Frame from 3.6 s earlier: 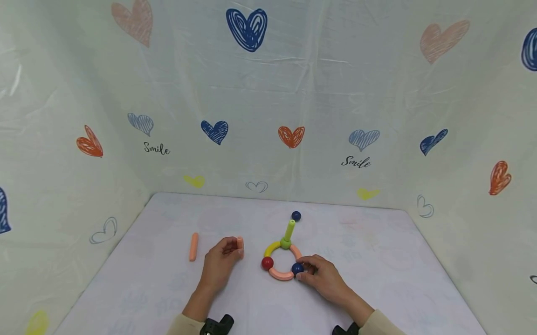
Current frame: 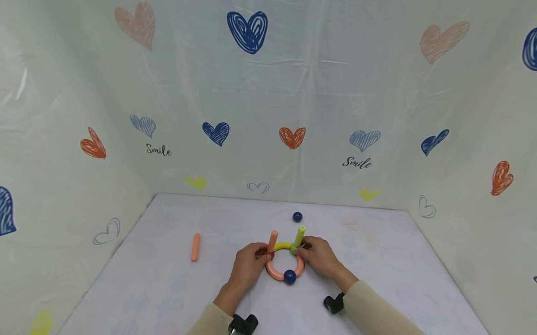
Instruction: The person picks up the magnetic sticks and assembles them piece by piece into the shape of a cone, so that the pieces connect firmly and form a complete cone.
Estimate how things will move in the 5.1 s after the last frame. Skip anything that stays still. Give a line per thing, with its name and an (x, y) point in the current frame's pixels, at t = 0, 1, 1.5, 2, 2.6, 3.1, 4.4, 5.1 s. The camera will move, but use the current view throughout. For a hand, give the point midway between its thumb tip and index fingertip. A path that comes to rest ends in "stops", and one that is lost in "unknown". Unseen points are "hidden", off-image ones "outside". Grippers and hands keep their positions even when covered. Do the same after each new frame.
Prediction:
peach magnetic stick: (196, 248) (196, 248) (196, 248) (196, 248) (196, 248) (196, 243) (213, 239) (254, 254)
left hand: (267, 256) (266, 251) (265, 252) (237, 241) (193, 238) (193, 242) (208, 241) (253, 256)

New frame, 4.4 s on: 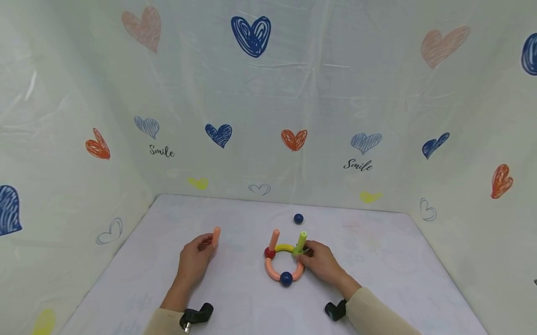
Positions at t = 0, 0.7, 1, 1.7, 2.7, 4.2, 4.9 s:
peach magnetic stick: (274, 239) (275, 237) (276, 235) (276, 235) (281, 235) stops
peach magnetic stick: (215, 239) (256, 254) (272, 261) (277, 264) (275, 259) stops
lime green magnetic stick: (301, 242) (302, 244) (302, 246) (301, 247) (303, 253) stops
left hand: (210, 242) (254, 257) (271, 265) (277, 270) (273, 271) stops
right hand: (295, 255) (295, 258) (295, 260) (295, 259) (296, 267) (305, 266) (303, 221)

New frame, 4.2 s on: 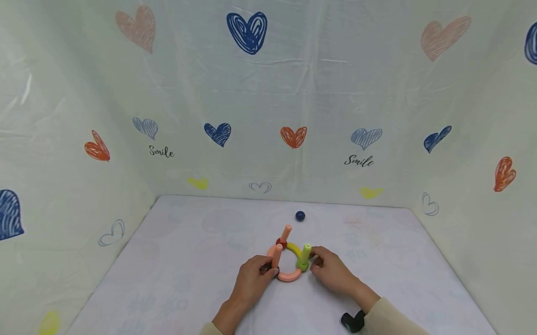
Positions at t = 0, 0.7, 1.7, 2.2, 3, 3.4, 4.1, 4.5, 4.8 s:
dark blue magnetic ball: (300, 216) (300, 216) (298, 218) (298, 219) (297, 217) (292, 220) (288, 224) (283, 229) (282, 231)
right hand: (307, 264) (304, 219) (297, 218) (297, 220) (294, 218) (289, 223) (285, 227) (280, 232) (279, 234)

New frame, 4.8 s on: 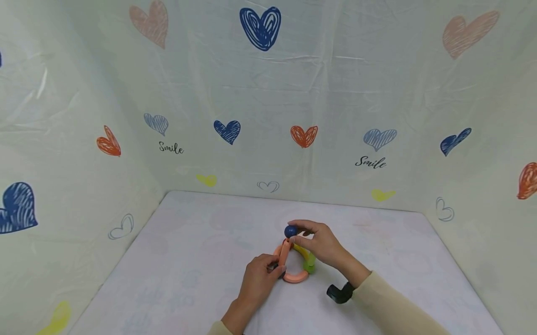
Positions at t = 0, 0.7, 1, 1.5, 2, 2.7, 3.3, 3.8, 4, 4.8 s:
left hand: (281, 265) (281, 267) (281, 266) (281, 266) (283, 260) (287, 235) (289, 237) (292, 239) (292, 239) (288, 246)
right hand: (287, 235) (285, 238) (284, 238) (284, 238) (286, 238) (308, 247) (310, 255) (304, 251) (301, 250) (298, 254)

